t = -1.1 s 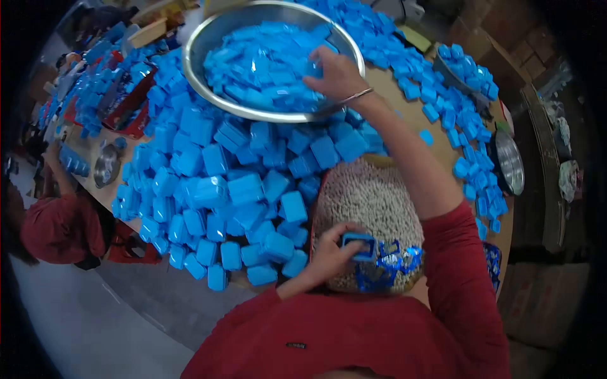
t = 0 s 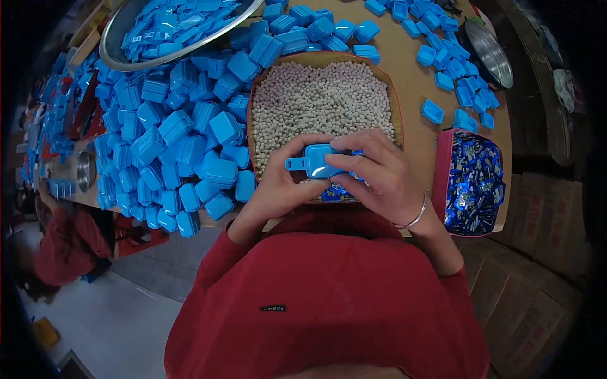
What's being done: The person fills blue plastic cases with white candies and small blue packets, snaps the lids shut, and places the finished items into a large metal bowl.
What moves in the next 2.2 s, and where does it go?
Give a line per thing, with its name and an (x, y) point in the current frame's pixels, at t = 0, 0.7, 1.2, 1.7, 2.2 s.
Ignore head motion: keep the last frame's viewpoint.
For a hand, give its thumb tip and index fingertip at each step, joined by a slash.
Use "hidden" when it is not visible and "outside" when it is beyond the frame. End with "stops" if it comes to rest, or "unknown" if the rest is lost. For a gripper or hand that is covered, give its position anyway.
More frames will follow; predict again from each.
blue plastic case base: (321, 165) (318, 158) (317, 153) (336, 136) (357, 152)
blue plastic lid with strap tabs: (322, 161) (317, 151) (316, 146) (340, 130) (359, 149)
left hand: (329, 182)/(330, 141) (313, 167)/(316, 132) (312, 162)/(308, 128) (343, 149)/(340, 110) (356, 147)/(359, 132)
right hand: (341, 179)/(337, 162) (335, 156)/(329, 133) (331, 150)/(325, 129) (336, 150)/(348, 113) (353, 165)/(369, 131)

